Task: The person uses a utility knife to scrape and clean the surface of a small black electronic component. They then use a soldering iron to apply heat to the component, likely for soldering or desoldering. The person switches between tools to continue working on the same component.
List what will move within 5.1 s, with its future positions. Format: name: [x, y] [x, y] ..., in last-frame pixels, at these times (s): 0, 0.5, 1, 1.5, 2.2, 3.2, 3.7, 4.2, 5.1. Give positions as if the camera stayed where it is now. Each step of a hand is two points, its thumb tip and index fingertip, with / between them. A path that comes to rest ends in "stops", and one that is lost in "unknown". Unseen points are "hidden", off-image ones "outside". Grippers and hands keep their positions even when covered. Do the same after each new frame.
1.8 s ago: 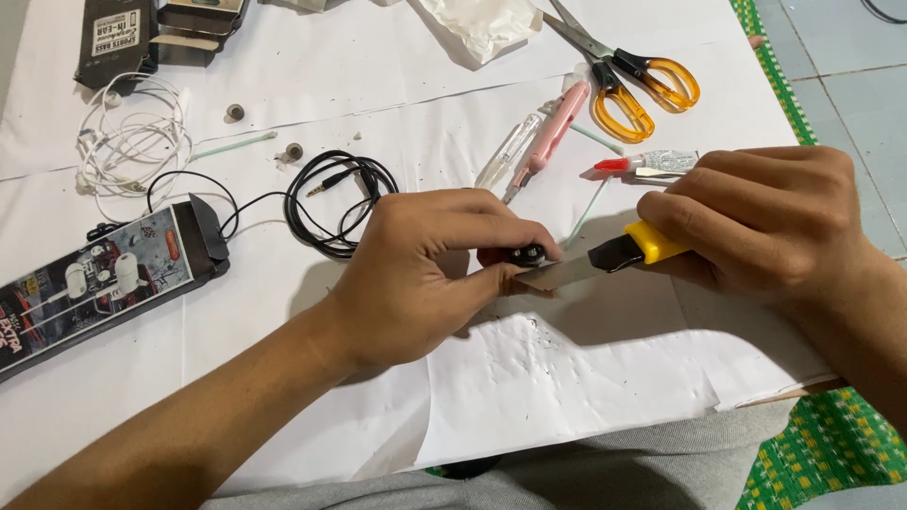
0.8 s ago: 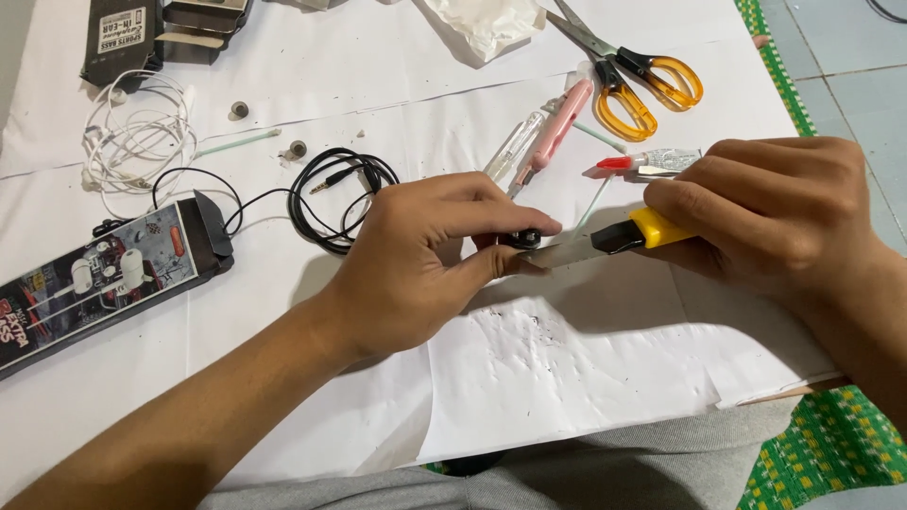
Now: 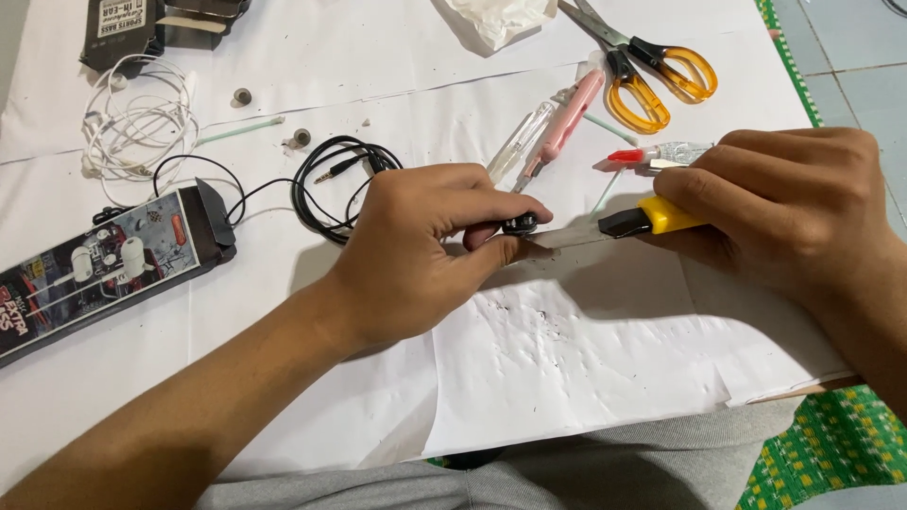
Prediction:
yellow utility knife: [652, 217] [651, 215] [640, 214] [625, 218] [613, 221] [611, 226] [588, 227] [576, 231] [550, 244]
black wired earbud: [520, 224] [510, 222] [501, 229] [495, 230] [499, 234] [503, 236] [497, 234] stops
left hand: [525, 243]/[548, 219] [538, 244]/[524, 225] [503, 245]/[509, 235] [487, 246]/[490, 236] [484, 241]/[499, 233] [487, 231]/[498, 234] [496, 240]/[494, 239] [486, 234]/[496, 232] [471, 232]/[493, 229]
right hand: [642, 205]/[671, 192] [644, 205]/[672, 196] [644, 211]/[664, 198] [638, 241]/[636, 206] [628, 235]/[625, 201] [622, 239]/[630, 213] [611, 235]/[625, 217] [600, 232]/[617, 224] [564, 249]/[614, 249]

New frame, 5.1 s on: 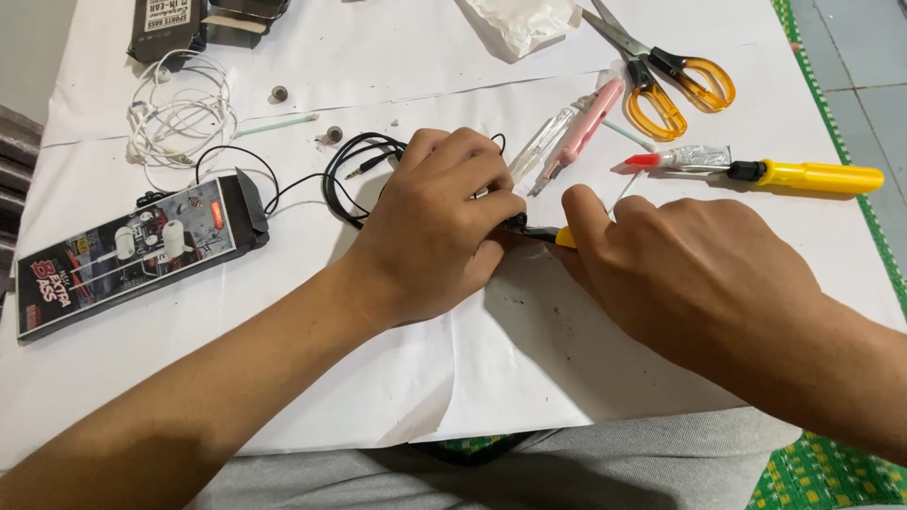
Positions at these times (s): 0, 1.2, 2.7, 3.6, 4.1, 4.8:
yellow utility knife: [565, 237] [575, 221] [616, 234] [645, 250] stops
black wired earbud: [514, 222] [532, 221] [532, 224] [534, 230] stops
left hand: [491, 222]/[512, 219] [511, 233]/[518, 231] [528, 244]/[513, 238] [529, 245]/[517, 241] [534, 252]/[524, 241] [538, 253]/[524, 239]
right hand: [579, 242]/[627, 243] [580, 244]/[628, 227] [624, 257]/[654, 262] [647, 274]/[679, 286] [651, 273]/[684, 289] [657, 283]/[681, 285]

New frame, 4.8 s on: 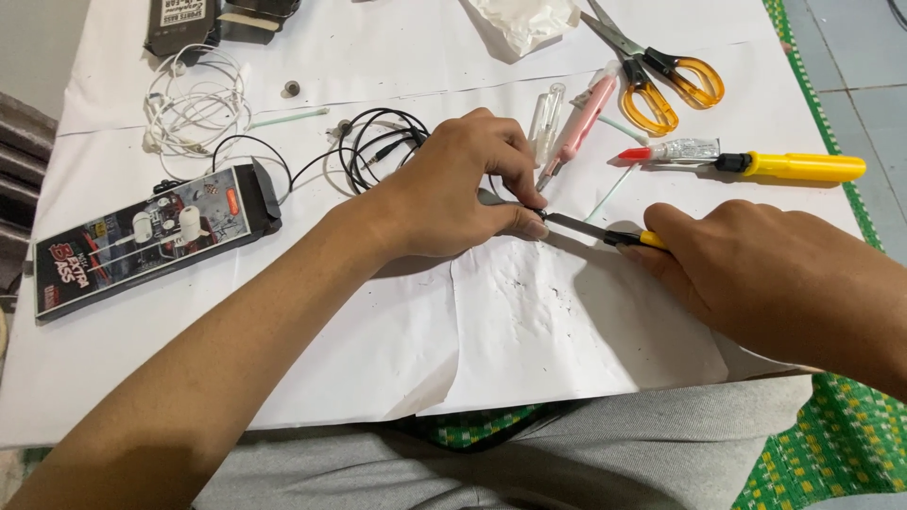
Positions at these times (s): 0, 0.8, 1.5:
yellow utility knife: [648, 239] [651, 238] [661, 257]
left hand: [540, 237]/[526, 224] [538, 232]/[531, 222] [560, 249]/[559, 228]
right hand: [655, 266]/[679, 269] [652, 262]/[680, 270] [662, 278]/[693, 285]

